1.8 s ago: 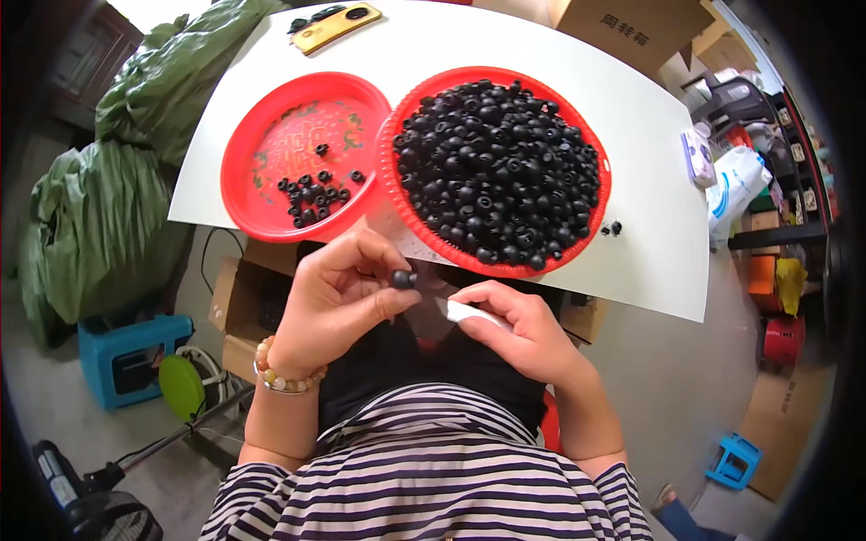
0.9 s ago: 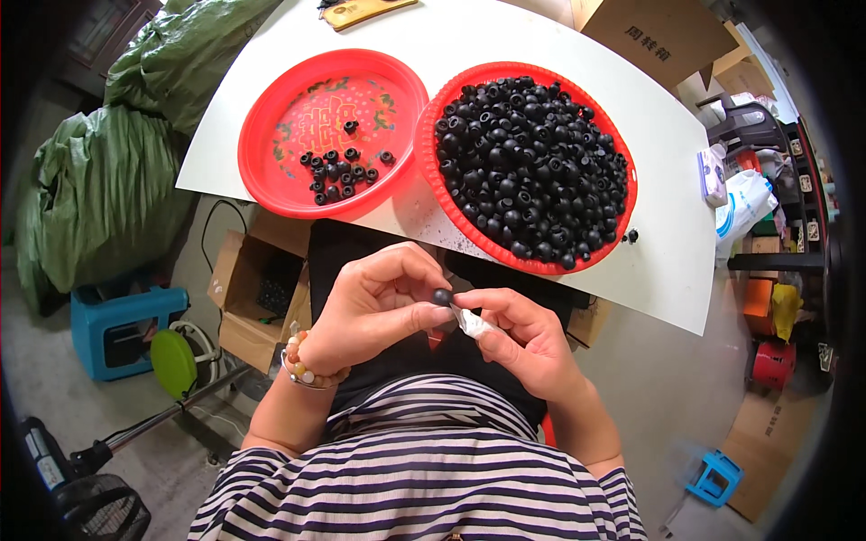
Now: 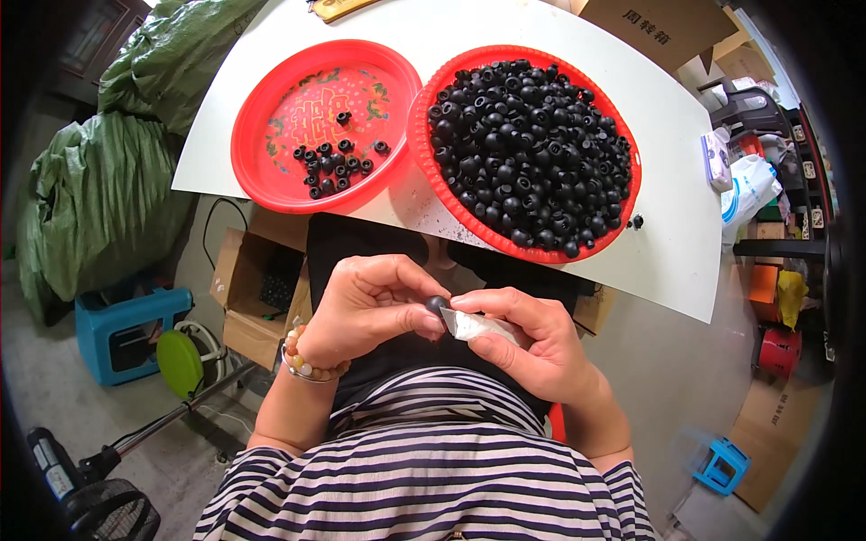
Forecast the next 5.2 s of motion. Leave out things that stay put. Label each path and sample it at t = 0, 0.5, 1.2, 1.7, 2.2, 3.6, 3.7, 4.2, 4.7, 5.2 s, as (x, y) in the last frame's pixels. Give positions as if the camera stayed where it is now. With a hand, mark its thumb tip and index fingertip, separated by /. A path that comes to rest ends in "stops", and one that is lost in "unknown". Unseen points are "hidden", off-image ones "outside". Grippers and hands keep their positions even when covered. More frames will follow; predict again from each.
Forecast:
small knife with white wrapped handle: (470, 326) (467, 320) (475, 297) (467, 312) (461, 312) (492, 289) (497, 284) (512, 278) (517, 275) (481, 297)
black hollow plastic bead: (436, 304) (438, 308) (454, 310) (432, 290) (432, 292) hidden hidden (467, 301) (471, 298) (417, 273)
left hand: (435, 317)/(440, 294) (439, 322)/(444, 297) (447, 321)/(454, 302) (436, 304)/(435, 282) (431, 306)/(434, 280) (446, 288)/(464, 308) (446, 282)/(461, 294) (461, 297)/(467, 280) (467, 295)/(476, 274) (412, 269)/(425, 249)
right hand: (476, 342)/(461, 306) (472, 337)/(457, 306) (461, 317)/(458, 285) (472, 330)/(458, 289) (462, 328)/(449, 292) (465, 307)/(462, 294) (468, 298)/(466, 290) (485, 286)/(479, 293) (490, 283)/(483, 290) (499, 308)/(473, 270)

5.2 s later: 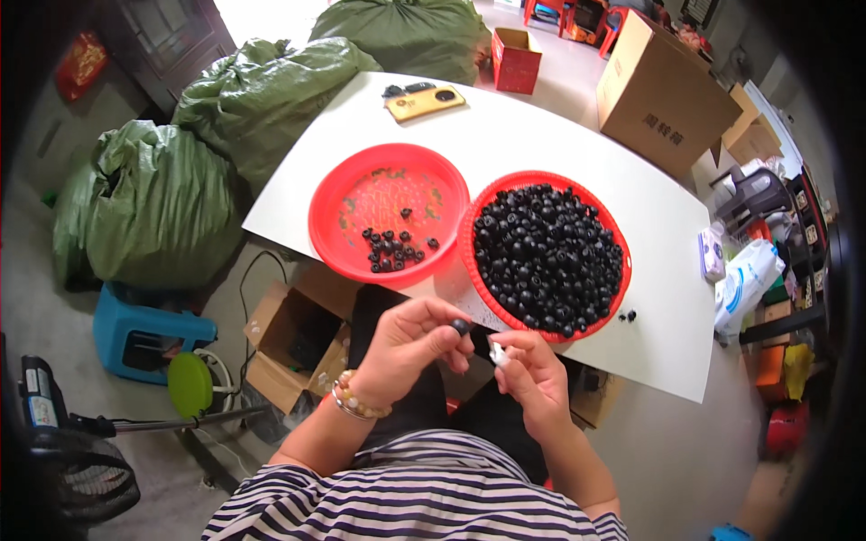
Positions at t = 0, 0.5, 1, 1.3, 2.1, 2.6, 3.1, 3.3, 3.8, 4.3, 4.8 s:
small knife with white wrapped handle: (498, 356) (485, 364) (483, 364) (482, 364) (495, 343) (499, 332) (501, 338) (489, 352) (491, 391) (502, 399) (524, 390)
black hollow plastic bead: (460, 327) (459, 335) (459, 340) (460, 343) (459, 339) (466, 357) (444, 334) (391, 256) (370, 260) stops
left hand: (452, 330)/(462, 319) (453, 338)/(461, 327) (455, 345)/(464, 331) (455, 345)/(466, 335) (452, 336)/(468, 330) (460, 353)/(470, 347) (441, 331)/(451, 322) (393, 262)/(394, 255) (488, 289)/(501, 274) (547, 319)/(560, 308) (557, 316)/(560, 303)
right hand: (510, 362)/(494, 338) (482, 381)/(480, 344) (479, 381)/(478, 345) (476, 382)/(477, 348) (502, 355)/(491, 338) (483, 345)/(480, 333) (485, 348)/(481, 344) (473, 360)/(470, 357) (481, 411)/(470, 399) (489, 416)/(482, 399) (508, 409)/(500, 389)

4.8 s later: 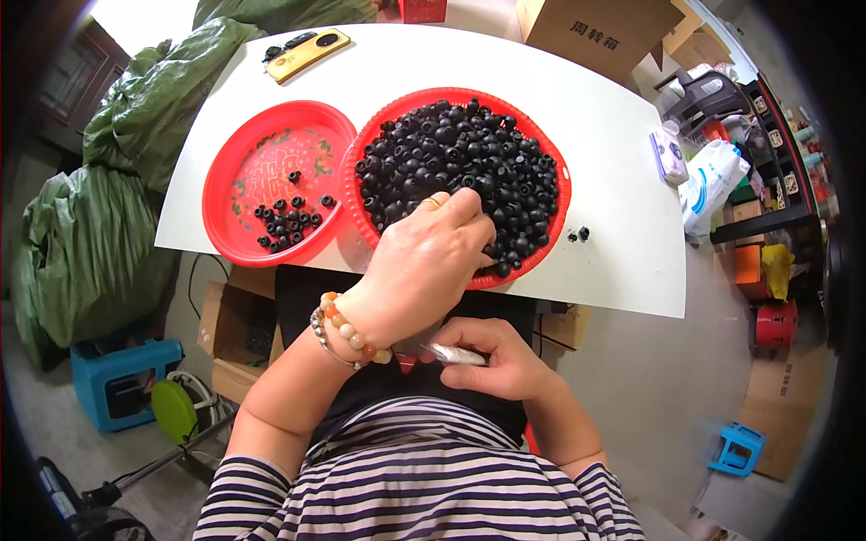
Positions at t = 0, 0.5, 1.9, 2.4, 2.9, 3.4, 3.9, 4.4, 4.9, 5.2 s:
small knife with white wrapped handle: (456, 354) (448, 333) (421, 339) (415, 344) (423, 315) (434, 292) (416, 335) stops
black hollow plastic bead: hidden (402, 290) (399, 317) (392, 325) (388, 314) (400, 330) (388, 311) (392, 320) (386, 306) (389, 312)
left hand: (481, 257)/(480, 241) (396, 292)/(401, 274) (392, 327)/(399, 309) (387, 334)/(392, 314) (374, 314)/(396, 306) (382, 320)/(405, 327) (366, 304)/(393, 306) (373, 313)/(397, 315) (381, 315)/(383, 297) (385, 326)/(383, 302)
right hand: (440, 382)/(429, 358) (447, 348)/(437, 320) (424, 355)/(416, 321) (420, 359)/(411, 327) (439, 328)/(419, 312) (419, 317)/(412, 302) (423, 350)/(406, 313) (421, 348)/(406, 320) (422, 345)/(411, 312) (421, 349)/(408, 313)

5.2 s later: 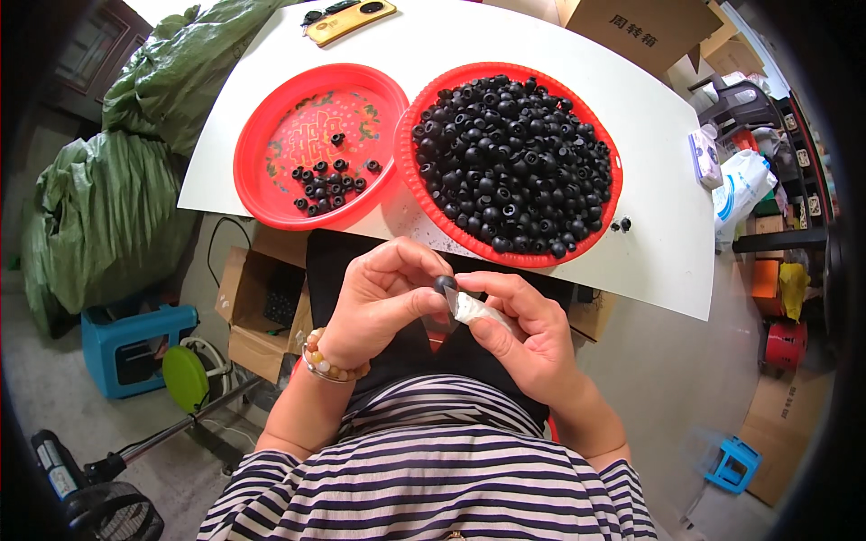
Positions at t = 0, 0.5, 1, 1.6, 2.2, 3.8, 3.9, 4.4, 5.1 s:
small knife with white wrapped handle: (471, 310) (468, 308) (480, 276) (476, 267) (462, 303) (467, 299) (457, 319) (504, 371) (510, 327)
black hollow plastic bead: (444, 284) (441, 287) (443, 286) (448, 296) (431, 280) (320, 188) hidden hidden hidden
left hand: (439, 299)/(437, 273) (444, 303)/(436, 278) (445, 302)/(440, 279) (449, 309)/(446, 286) (438, 296)/(424, 273) (331, 204)/(324, 189) (312, 184)/(304, 168) (541, 264)/(563, 242) (461, 301)/(460, 280)
right hand: (477, 325)/(465, 286) (473, 320)/(458, 280) (502, 287)/(467, 262) (464, 278)/(452, 264) (468, 317)/(454, 279) (458, 315)/(454, 294) (446, 343)/(439, 317) (497, 399)/(485, 362) (507, 349)/(502, 309)

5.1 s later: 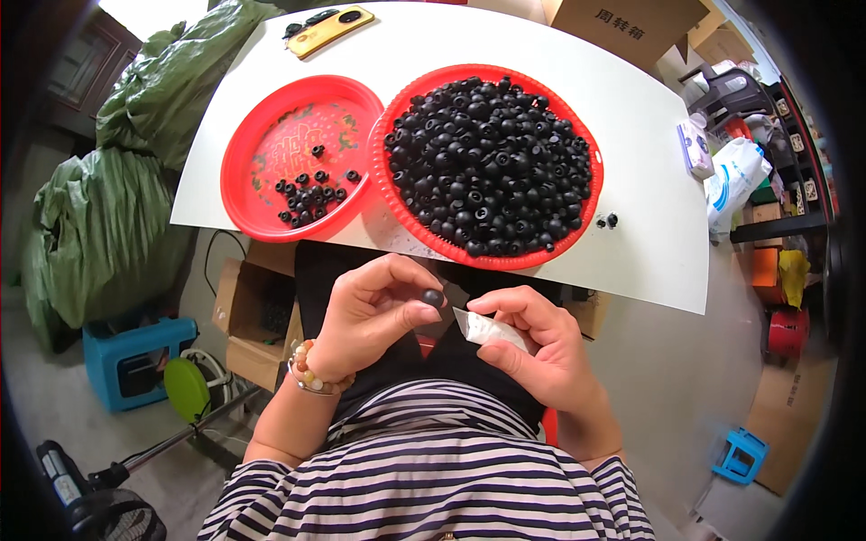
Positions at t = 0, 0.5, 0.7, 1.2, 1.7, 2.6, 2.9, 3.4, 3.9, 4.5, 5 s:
small knife with white wrapped handle: (486, 330) (459, 331) (455, 331) (448, 332) (467, 295) (457, 279) (451, 287) (432, 312) (430, 313) (439, 277) (453, 280)
black hollow plastic bead: (433, 298) (428, 310) (424, 311) (419, 316) (418, 304) (424, 304) (410, 289) (405, 289) (404, 294) (390, 280) (379, 270)
left hand: (436, 306)/(434, 285) (428, 320)/(431, 302) (424, 323)/(428, 303) (422, 329)/(422, 307) (415, 309)/(425, 296) (426, 311)/(427, 293) (400, 289)/(419, 281) (390, 289)/(414, 278) (389, 286)/(417, 285) (396, 284)/(422, 293) (363, 260)/(382, 260)
right hand: (483, 352)/(476, 313) (458, 355)/(449, 312) (456, 353)/(444, 312) (450, 348)/(438, 315) (468, 318)/(458, 297) (442, 294)/(437, 296) (451, 304)/(438, 289) (438, 329)/(426, 296) (438, 327)/(424, 301) (421, 296)/(426, 271) (430, 296)/(431, 284)

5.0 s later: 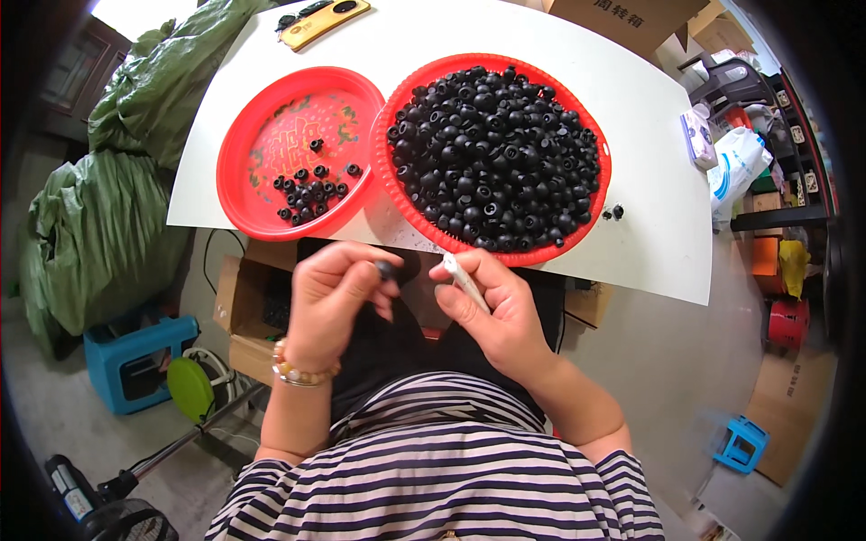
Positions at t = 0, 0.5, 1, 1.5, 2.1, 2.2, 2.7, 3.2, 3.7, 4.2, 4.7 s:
small knife with white wrapped handle: (461, 279) (437, 332) (467, 329) (487, 310) (460, 275) (454, 277) (468, 290) (469, 292) (472, 291) (467, 289) (458, 281)
black hollow plastic bead: hidden hidden hidden (451, 181) (418, 238) (426, 246) (442, 266) (443, 267) (444, 271) (443, 267) (434, 260)
left hand: (369, 260)/(387, 258) (352, 200)/(350, 173) (475, 227)/(500, 208) (433, 174)/(457, 164) (389, 226)/(418, 218) (397, 233)/(423, 226) (419, 266)/(436, 252) (420, 268)/(436, 253) (428, 279)/(440, 260) (428, 273)/(438, 257) (424, 266)/(431, 247)
right hand: (438, 296)/(439, 283) (422, 352)/(420, 334) (451, 351)/(446, 325) (465, 335)/(464, 300) (467, 294)/(455, 243) (463, 297)/(451, 245) (475, 310)/(461, 264) (476, 309)/(462, 267) (480, 308)/(465, 267) (476, 307)/(460, 263) (464, 299)/(452, 254)

